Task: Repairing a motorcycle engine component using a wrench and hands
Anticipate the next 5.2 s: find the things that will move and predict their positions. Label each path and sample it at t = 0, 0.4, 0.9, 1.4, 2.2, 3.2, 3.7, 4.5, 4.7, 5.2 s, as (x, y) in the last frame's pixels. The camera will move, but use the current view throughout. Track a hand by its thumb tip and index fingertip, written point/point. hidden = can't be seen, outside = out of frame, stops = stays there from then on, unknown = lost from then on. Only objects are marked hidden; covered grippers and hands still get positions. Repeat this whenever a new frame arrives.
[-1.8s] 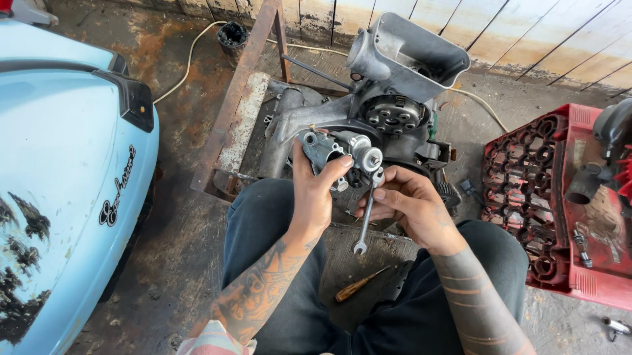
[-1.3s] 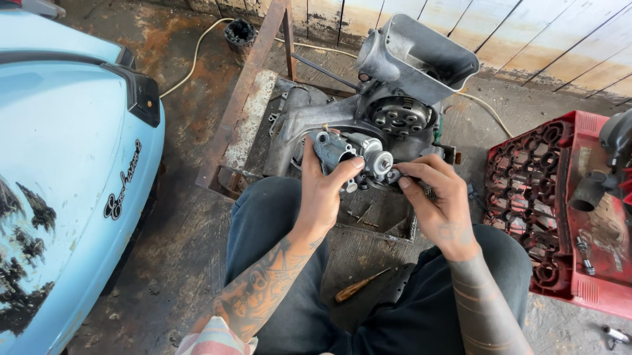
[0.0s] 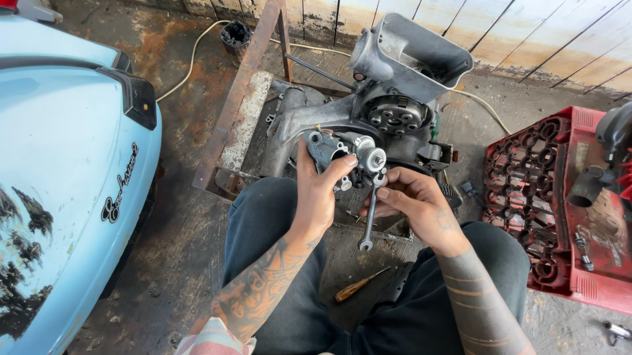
grey metal carburetor: (344, 154) (343, 154) (343, 152) (346, 154) (344, 153) (346, 155) (341, 152) (351, 158) (355, 159) (347, 153)
steel open-end wrench: (372, 211) (389, 207) (398, 203) (378, 211) (405, 188) (403, 192) (398, 208) (410, 204) (427, 188) (388, 213)
left hand: (358, 161)/(331, 136) (357, 160)/(330, 136) (354, 157)/(330, 134) (359, 161)/(333, 137) (351, 156)/(329, 134) (359, 160)/(335, 136) (345, 154)/(326, 137) (365, 163)/(340, 139) (365, 161)/(344, 140) (354, 155)/(334, 137)
right hand: (381, 188)/(379, 189) (391, 183)/(386, 184) (400, 182)/(392, 179) (388, 185)/(382, 184) (404, 188)/(394, 181) (394, 181)/(389, 179) (401, 188)/(393, 187) (399, 187)/(391, 182) (412, 184)/(402, 178) (394, 190)/(386, 192)

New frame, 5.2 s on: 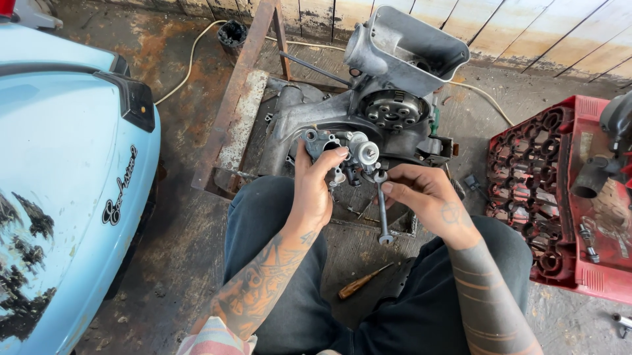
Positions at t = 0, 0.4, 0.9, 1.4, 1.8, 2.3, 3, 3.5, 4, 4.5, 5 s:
grey metal carburetor: (340, 150) (342, 150) (347, 153) (349, 155) (354, 157) (358, 159) (345, 151) (340, 150) (345, 151) (344, 151) (337, 147)
steel open-end wrench: (382, 208) (380, 207) (411, 180) (413, 182) (416, 183) (422, 166) (414, 175) (388, 201) (385, 208) (400, 173) (404, 174)
left hand: (346, 151)/(327, 134) (351, 153)/(332, 134) (359, 158)/(333, 130) (356, 157)/(337, 139) (365, 161)/(343, 139) (368, 164)/(347, 145) (360, 157)/(332, 138) (362, 158)/(328, 136) (373, 171)/(329, 134) (364, 167)/(331, 136) (353, 157)/(323, 135)
right hand: (388, 185)/(381, 188) (386, 179)/(378, 186) (397, 169)/(389, 163) (403, 177)/(391, 166) (413, 181)/(396, 167) (419, 176)/(398, 167) (401, 178)/(398, 159) (385, 190)/(385, 177) (382, 184)/(381, 181) (390, 168)/(385, 156) (394, 176)/(394, 164)

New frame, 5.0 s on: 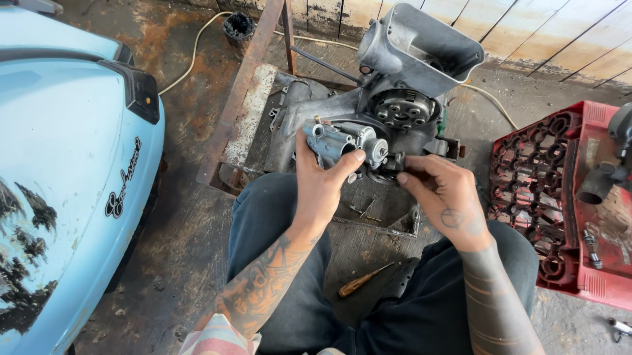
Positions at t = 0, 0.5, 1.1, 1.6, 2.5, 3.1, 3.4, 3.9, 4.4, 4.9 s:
steel open-end wrench: (413, 174) (390, 202) (386, 198) (393, 195) (403, 169) (416, 171) (395, 199) (384, 201) (424, 163) (412, 171)
left hand: (362, 154)/(331, 131) (375, 159)/(332, 124) (374, 161)/(332, 127) (370, 157)/(332, 126) (371, 154)/(339, 130) (361, 146)/(335, 132) (365, 150)/(330, 127) (384, 166)/(338, 124) (370, 156)/(341, 131) (365, 151)/(336, 128)
right hand: (402, 175)/(403, 162) (390, 185)/(389, 179) (384, 183)/(385, 173) (391, 183)/(391, 171) (403, 169)/(395, 156) (405, 173)/(402, 160) (391, 181)/(388, 175) (384, 177)/(383, 174) (404, 161)/(398, 152) (404, 165)/(401, 155)

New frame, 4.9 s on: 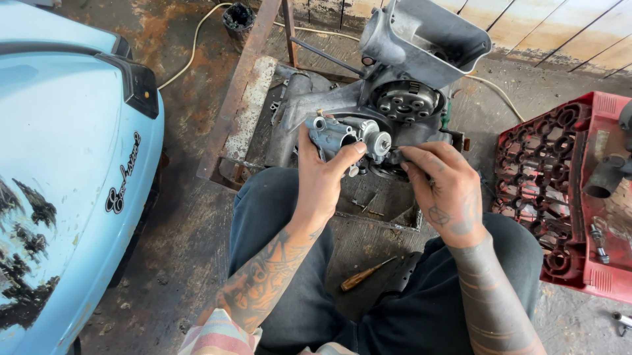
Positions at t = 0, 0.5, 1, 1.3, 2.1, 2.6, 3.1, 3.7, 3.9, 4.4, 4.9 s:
steel open-end wrench: (413, 166) (386, 193) (396, 175) (410, 168) (387, 197) (387, 197) (396, 176) (423, 158) (429, 164) (392, 174) (416, 157)
left hand: (364, 146)/(334, 123) (363, 148)/(323, 115) (365, 156)/(332, 118) (367, 150)/(338, 125) (360, 146)/(328, 118) (364, 150)/(329, 118) (373, 154)/(335, 120) (359, 146)/(335, 126) (355, 144)/(330, 123) (359, 146)/(326, 121) (362, 146)/(333, 124)
right hand: (404, 160)/(402, 149) (385, 183)/(386, 172) (383, 174)/(388, 161) (403, 159)/(398, 149) (386, 182)/(387, 171) (386, 182)/(387, 170) (391, 176)/(394, 160) (409, 157)/(400, 148) (414, 156)/(412, 145) (385, 177)/(388, 157) (408, 158)/(396, 148)

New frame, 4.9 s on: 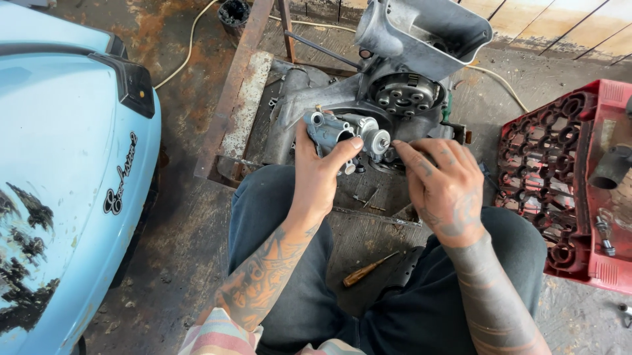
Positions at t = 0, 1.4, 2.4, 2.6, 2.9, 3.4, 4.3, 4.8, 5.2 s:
steel open-end wrench: (415, 152) (413, 154) (417, 152) (418, 152) (404, 170) (399, 158) (390, 180) (403, 161) (410, 170)
right hand: (407, 153)/(395, 143) (417, 150)/(408, 140) (405, 154)/(396, 144) (410, 150)/(400, 143) (398, 167)/(391, 148) (404, 161)/(393, 146) (389, 173)/(387, 150) (402, 159)/(393, 144) (402, 163)/(393, 144)

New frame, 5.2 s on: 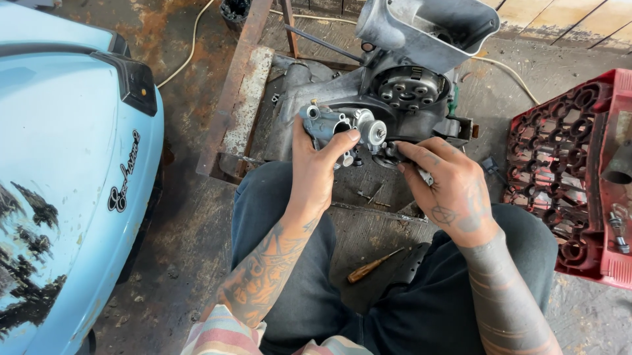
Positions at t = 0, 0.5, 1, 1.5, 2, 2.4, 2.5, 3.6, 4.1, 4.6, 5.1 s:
steel open-end wrench: (413, 167) (387, 184) (412, 150) (397, 167) (381, 186) (381, 188) (383, 184) (386, 184) (383, 180) (393, 165) (412, 162)
left hand: (359, 135)/(328, 114) (372, 146)/(328, 109) (358, 133)/(330, 115) (358, 135)/(324, 110) (371, 142)/(324, 107) (377, 147)/(326, 106) (375, 146)/(326, 105) (374, 144)/(323, 106) (376, 147)/(324, 108) (366, 141)/(329, 112) (366, 140)/(331, 116)
right hand: (406, 160)/(396, 141) (386, 177)/(387, 159) (409, 148)/(399, 138) (388, 169)/(387, 149) (379, 175)/(384, 157) (377, 174)/(381, 160) (376, 171)/(384, 153) (382, 173)/(388, 155) (379, 169)/(385, 153) (388, 165)/(390, 149) (402, 158)/(399, 140)

